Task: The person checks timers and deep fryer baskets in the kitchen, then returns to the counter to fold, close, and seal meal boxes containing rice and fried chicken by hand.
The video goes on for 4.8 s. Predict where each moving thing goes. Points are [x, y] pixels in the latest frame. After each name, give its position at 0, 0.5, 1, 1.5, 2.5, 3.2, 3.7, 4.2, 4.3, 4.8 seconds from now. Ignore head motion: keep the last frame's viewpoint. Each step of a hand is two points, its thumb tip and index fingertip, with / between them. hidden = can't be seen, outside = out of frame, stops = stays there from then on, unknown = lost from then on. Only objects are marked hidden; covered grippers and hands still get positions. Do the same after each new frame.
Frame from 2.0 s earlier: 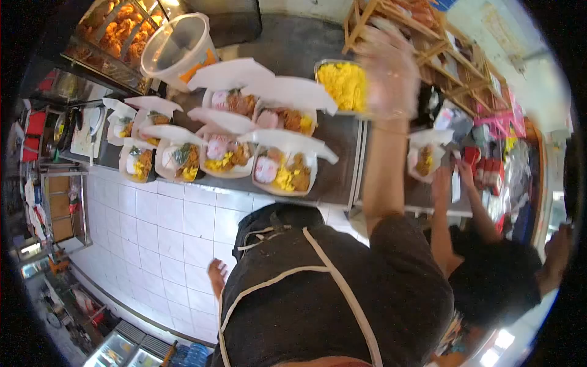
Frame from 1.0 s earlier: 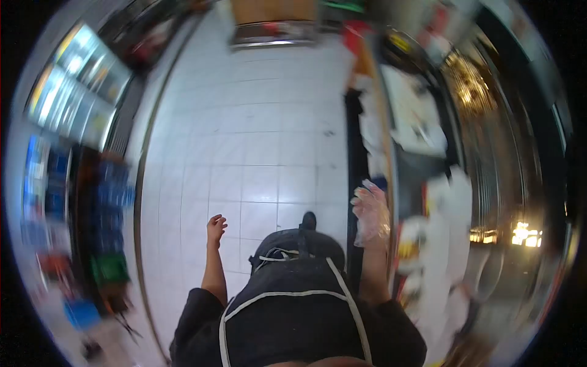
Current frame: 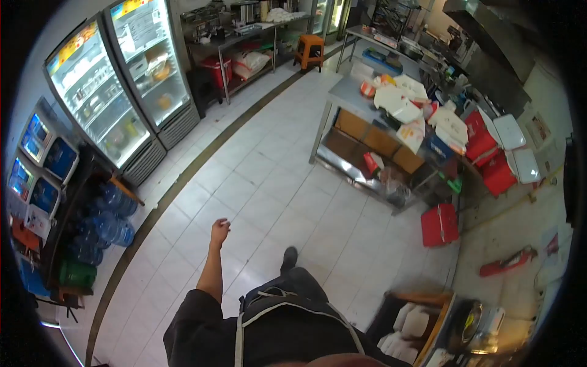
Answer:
left hand: [228, 223]/[227, 219] [238, 199]/[238, 203] [279, 57]/[278, 59] [287, 65]/[286, 67] [316, 29]/[315, 31] [339, 24]/[339, 25] [355, 23]/[354, 25] [377, 29]/[376, 30] [378, 28]/[377, 29] [400, 34]/[400, 34]
right hand: [335, 305]/[335, 305] [322, 93]/[322, 95] [333, 60]/[332, 62] [338, 38]/[338, 40] [360, 21]/[362, 23] [364, 27]/[367, 28] [354, 22]/[354, 24] [376, 35]/[377, 37] [389, 35]/[389, 35] [400, 41]/[400, 42]

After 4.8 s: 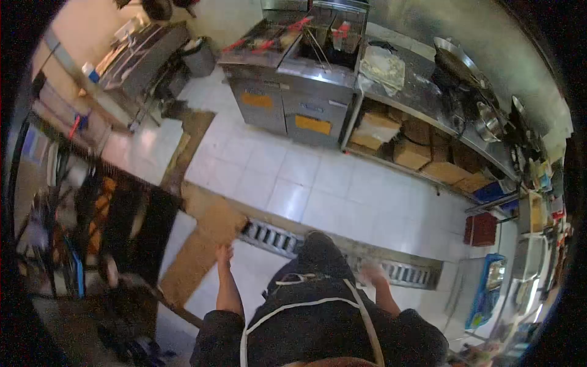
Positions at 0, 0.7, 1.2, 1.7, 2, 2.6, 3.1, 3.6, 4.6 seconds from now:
fryer basket with red handle: [261, 39] [253, 24] [239, 9] outside outside [252, 5] hidden hidden hidden
fryer basket with red handle: [286, 37] [268, 18] [255, 8] outside outside [274, 2] hidden hidden hidden
left hand: [224, 243]/[227, 244] [231, 45]/[231, 48] [218, 32]/[217, 35] [214, 6]/[215, 8] [223, 2]/[221, 5] [239, 39]/[241, 44] [338, 121]/[339, 123] [453, 291]/[455, 292] [486, 363]/[491, 362]
right hand: [361, 269]/[362, 268] [259, 37]/[257, 41] [241, 35]/[240, 36] [238, 7]/[237, 7] outside [271, 47]/[261, 46] [341, 188]/[356, 184] [294, 281]/[293, 282] outside

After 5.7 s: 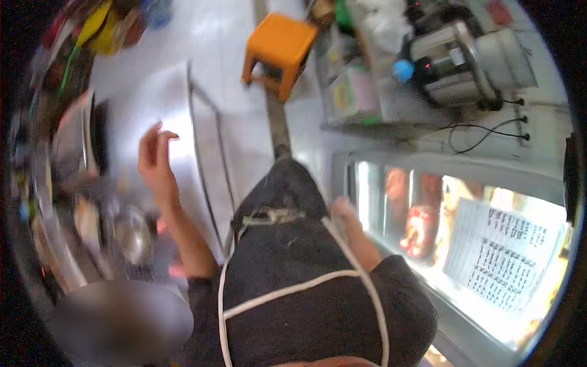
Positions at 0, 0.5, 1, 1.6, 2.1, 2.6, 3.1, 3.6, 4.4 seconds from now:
left hand: [164, 135]/[160, 124] outside [157, 22]/[157, 28] outside outside outside outside outside unknown
right hand: [331, 206]/[331, 207] [317, 61]/[317, 65] outside outside outside outside unknown

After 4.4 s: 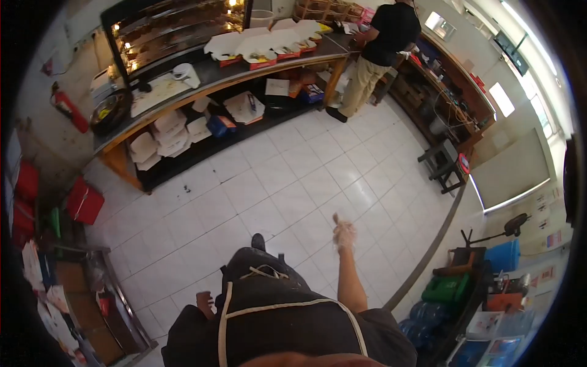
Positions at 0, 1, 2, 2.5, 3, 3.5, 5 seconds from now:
fried chicken pieces: [339, 224] [327, 61] [288, 3] outside hidden hidden hidden
meal box with rice, chicken and red lid: [227, 53] [227, 53] [263, 54] [258, 56] stops
left hand: [212, 294]/[213, 296] [253, 33]/[252, 33] [263, 41]/[260, 41] [242, 41]/[240, 41] [213, 52]/[209, 54] [212, 55]/[212, 61] [236, 40]/[234, 40]
right hand: [340, 219]/[336, 226] [328, 68]/[329, 65] [284, 6]/[283, 4] outside [278, 15]/[279, 17] [298, 37]/[300, 39] [260, 43]/[251, 41]

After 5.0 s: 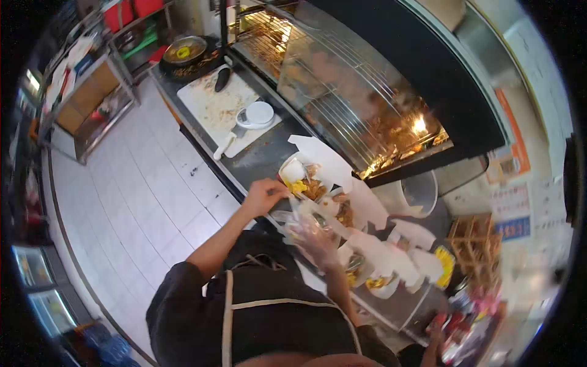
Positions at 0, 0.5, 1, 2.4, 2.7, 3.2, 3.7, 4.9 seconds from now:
meal box with wrapped rice, chicken and egg: [381, 280] [381, 280] [381, 280] [381, 280] [381, 280] [381, 280] [381, 280] [393, 300]
sliding glass door of food warmer: [353, 96] [346, 99] [308, 66] [289, 42] [289, 42] [289, 42] [289, 42] hidden
left hand: [285, 195]/[285, 190] [154, 232]/[153, 235] [142, 216]/[144, 219] [186, 70]/[187, 68] [227, 51]/[234, 37] [204, 260]/[208, 265] [287, 268]/[286, 270] [401, 289]/[404, 280]
right hand: [298, 244]/[297, 226] [355, 148]/[399, 152] [341, 87]/[395, 104] [231, 148]/[252, 144] [172, 249]/[179, 257] [226, 293]/[222, 292] [314, 310]/[314, 308] [413, 304]/[419, 299]

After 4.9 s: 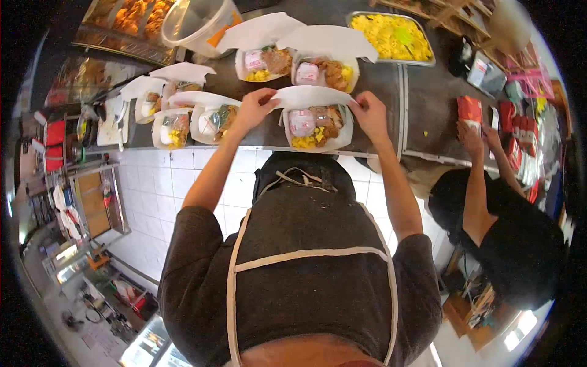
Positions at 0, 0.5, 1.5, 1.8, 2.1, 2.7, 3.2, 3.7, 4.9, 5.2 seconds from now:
meal box with wrapped rice, chicken and egg: [316, 122] [366, 116] [436, 118] stops
meal box with rice, greens and egg: [215, 119] [215, 119] [275, 129] [284, 130] [294, 128] [304, 122] stops
left hand: [280, 103]/[278, 90] [331, 123]/[329, 111] [228, 130]/[207, 119] [249, 104]/[252, 100] [264, 99]/[270, 94] [268, 81]/[269, 85] [278, 85]/[280, 81] [286, 85]/[290, 83] stops
right hand: [349, 109]/[357, 96] [391, 129]/[396, 136] [307, 116]/[322, 105] [305, 105]/[317, 98] [325, 110]/[334, 112] [329, 85]/[333, 81] [330, 92]/[329, 90] [308, 94]/[316, 96] [323, 102]/[321, 94] [318, 104]/[315, 97]

